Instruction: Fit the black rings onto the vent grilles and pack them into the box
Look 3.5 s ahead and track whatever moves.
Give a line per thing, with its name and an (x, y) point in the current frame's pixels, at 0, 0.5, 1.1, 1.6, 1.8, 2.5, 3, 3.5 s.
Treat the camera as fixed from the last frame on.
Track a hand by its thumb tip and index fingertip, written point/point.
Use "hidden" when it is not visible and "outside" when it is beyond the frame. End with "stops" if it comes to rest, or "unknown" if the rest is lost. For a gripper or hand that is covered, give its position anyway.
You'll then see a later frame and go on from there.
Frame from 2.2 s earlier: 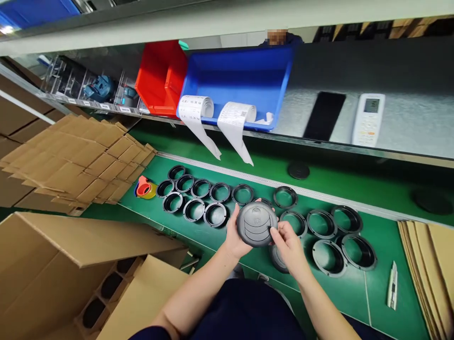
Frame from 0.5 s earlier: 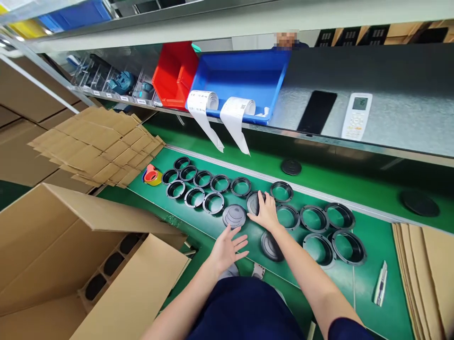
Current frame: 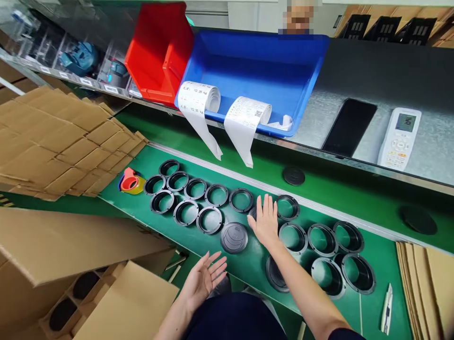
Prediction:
round black vent grille: (294, 176) (279, 196) (247, 240) (274, 294) (279, 310) (280, 312) (265, 295) (234, 270)
left hand: (211, 254)/(220, 254) (209, 246)/(214, 246) (227, 219)/(248, 215) (262, 271)/(290, 277) (275, 289)/(305, 298) (276, 290)/(303, 310) (256, 269)/(279, 289) (227, 246)/(241, 254)

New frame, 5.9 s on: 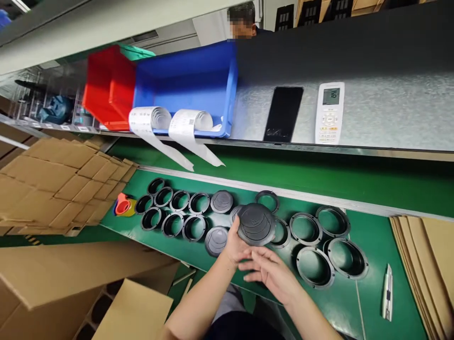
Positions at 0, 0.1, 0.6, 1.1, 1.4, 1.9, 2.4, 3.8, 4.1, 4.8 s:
round black vent grille: hidden (254, 229) (255, 260) (254, 274) (254, 275) (253, 282) (269, 197) hidden (174, 286) (143, 292)
round vent grille with black ring: (217, 241) (217, 241) (217, 241) (217, 241) (217, 241) (217, 241) (217, 241) (198, 278) outside (121, 322)
black plastic ring: (267, 200) (267, 200) (267, 200) (267, 200) (267, 200) (267, 200) (267, 203) hidden (158, 312) hidden
right hand: (255, 257)/(248, 256) (252, 278)/(245, 276) (253, 308)/(241, 290) outside/(241, 315) outside/(246, 312) outside/(239, 284) (254, 207)/(268, 186) unknown

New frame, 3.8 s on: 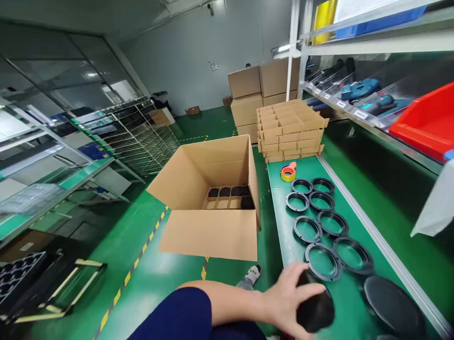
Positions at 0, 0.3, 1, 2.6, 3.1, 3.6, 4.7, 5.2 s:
round black vent grille: hidden hidden hidden outside hidden hidden (225, 213) (221, 214)
round black vent grille: (392, 305) hidden hidden (392, 290) (378, 314) (203, 191) (212, 207) (211, 206)
round black vent grille: hidden (270, 249) (233, 201) hidden (234, 202) stops
round vent grille with black ring: (314, 304) (216, 198) (223, 202) hidden (222, 203) stops
black plastic ring: (390, 308) hidden hidden (387, 292) (375, 321) hidden hidden hidden
left hand: outside/(320, 287) (219, 206)/(214, 189) (222, 207)/(225, 196) (352, 292)/(396, 289) (353, 320)/(395, 307) (206, 198)/(202, 185) (212, 206)/(210, 201) (201, 216)/(202, 208)

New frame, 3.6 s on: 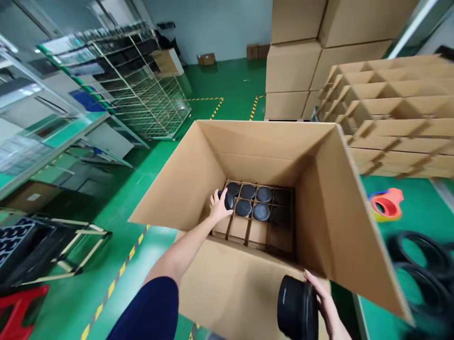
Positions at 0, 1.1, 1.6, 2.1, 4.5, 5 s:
round black vent grille: hidden (254, 234) (246, 229) (238, 231) hidden hidden
left hand: (231, 214)/(227, 192) (231, 208)/(227, 199) (216, 221)/(217, 209) (216, 228)/(213, 227) unknown

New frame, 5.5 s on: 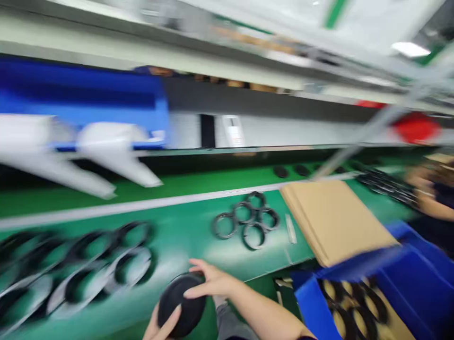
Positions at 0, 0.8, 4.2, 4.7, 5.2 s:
right hand: (182, 311)/(188, 265) outside unknown

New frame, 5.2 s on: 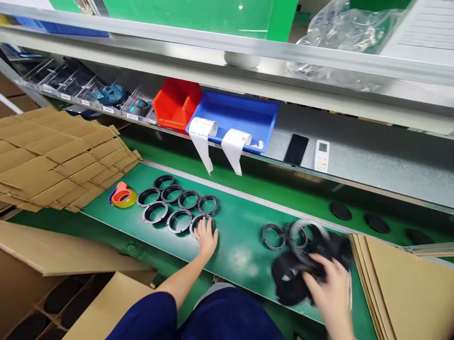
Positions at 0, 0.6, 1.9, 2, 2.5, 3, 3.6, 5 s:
round black vent grille: (340, 211) (340, 211) (307, 197) (294, 202) (271, 234) (281, 259) (298, 266) (303, 258)
bunch of black plastic rings: (306, 263) (237, 216) (242, 216) stops
left hand: (214, 230)/(210, 220) (197, 240)/(200, 232) (272, 233)/(263, 233) (279, 224)/(269, 219) (263, 217)/(273, 215) (278, 240)/(285, 235) (288, 243)/(306, 248) (260, 267)/(257, 264)
right hand: (279, 246)/(279, 236) (230, 219)/(238, 209) (314, 198)/(314, 203) (304, 206)/(302, 209) (299, 242)/(289, 246) (303, 259)/(288, 252) (327, 265)/(304, 253) (292, 258)/(298, 242)

